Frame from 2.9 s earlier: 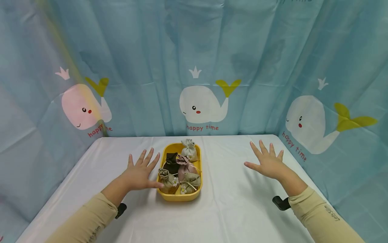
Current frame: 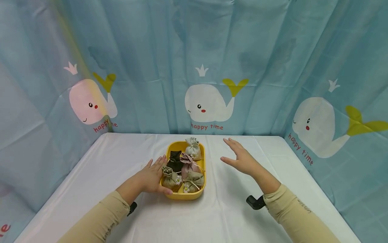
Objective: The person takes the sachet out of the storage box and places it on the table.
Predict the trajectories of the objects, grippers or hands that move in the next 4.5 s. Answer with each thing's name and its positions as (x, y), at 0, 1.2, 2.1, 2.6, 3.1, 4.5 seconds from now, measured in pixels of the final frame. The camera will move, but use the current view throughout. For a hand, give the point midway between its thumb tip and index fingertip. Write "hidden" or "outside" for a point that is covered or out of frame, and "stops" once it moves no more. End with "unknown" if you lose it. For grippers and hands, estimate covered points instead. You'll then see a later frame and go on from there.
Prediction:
beige sachet with white flower: (193, 182) (193, 182) (191, 184) (191, 184) (191, 182) (197, 171)
right hand: (219, 150) (192, 175) (190, 183) (190, 181) (191, 177) (198, 164)

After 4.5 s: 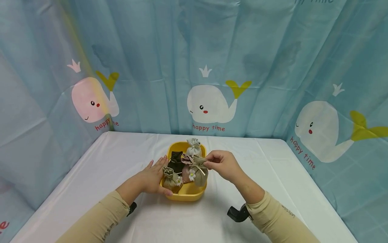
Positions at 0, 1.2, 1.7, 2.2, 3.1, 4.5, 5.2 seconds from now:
beige sachet with white flower: (199, 173) (227, 159) (229, 160) stops
right hand: (200, 165) (227, 152) (229, 153) (229, 157) (231, 151) (193, 150) (173, 162)

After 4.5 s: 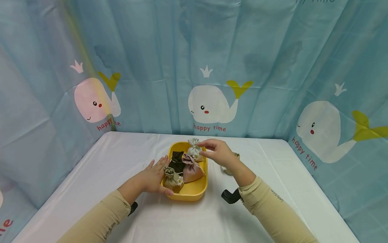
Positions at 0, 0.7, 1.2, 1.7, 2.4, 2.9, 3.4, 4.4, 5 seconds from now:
beige sachet with white flower: (173, 180) (173, 180) (173, 180) (173, 180) (175, 181) (175, 182) (176, 181) (184, 173) (186, 171)
right hand: (194, 150) (173, 161) (165, 167) (165, 170) (169, 173) (170, 172) (171, 170) (181, 161) (184, 158)

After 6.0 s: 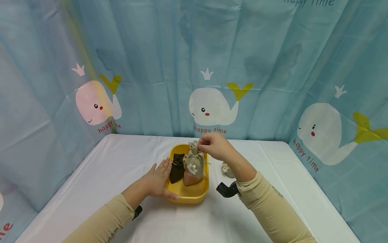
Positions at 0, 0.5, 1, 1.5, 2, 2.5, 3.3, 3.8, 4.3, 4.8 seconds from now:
beige sachet with white flower: (195, 162) (198, 159) (212, 155) (230, 150) (245, 150) (252, 152) (249, 160) (244, 166) stops
right hand: (195, 149) (201, 145) (217, 143) (236, 138) (253, 138) (261, 141) (255, 151) (249, 157) (249, 158) (253, 153)

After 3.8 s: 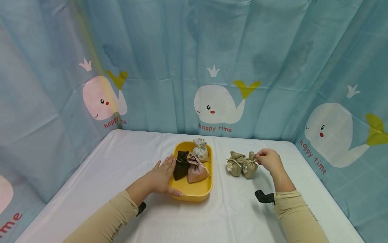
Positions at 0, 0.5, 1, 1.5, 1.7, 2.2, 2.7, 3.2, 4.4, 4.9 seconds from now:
right hand: (254, 157) (254, 157) (258, 153) (252, 150) (246, 149) (227, 151) (205, 155) (195, 159) (193, 162) (195, 159)

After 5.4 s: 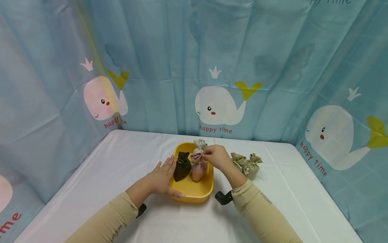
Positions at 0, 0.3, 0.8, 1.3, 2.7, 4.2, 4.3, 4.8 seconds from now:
pink sachet: (199, 167) (201, 166) (203, 164) (207, 161) (248, 161) (275, 168) (275, 168) (269, 173)
right hand: (198, 157) (201, 155) (203, 152) (209, 148) (256, 145) (284, 154) (283, 155) (275, 160)

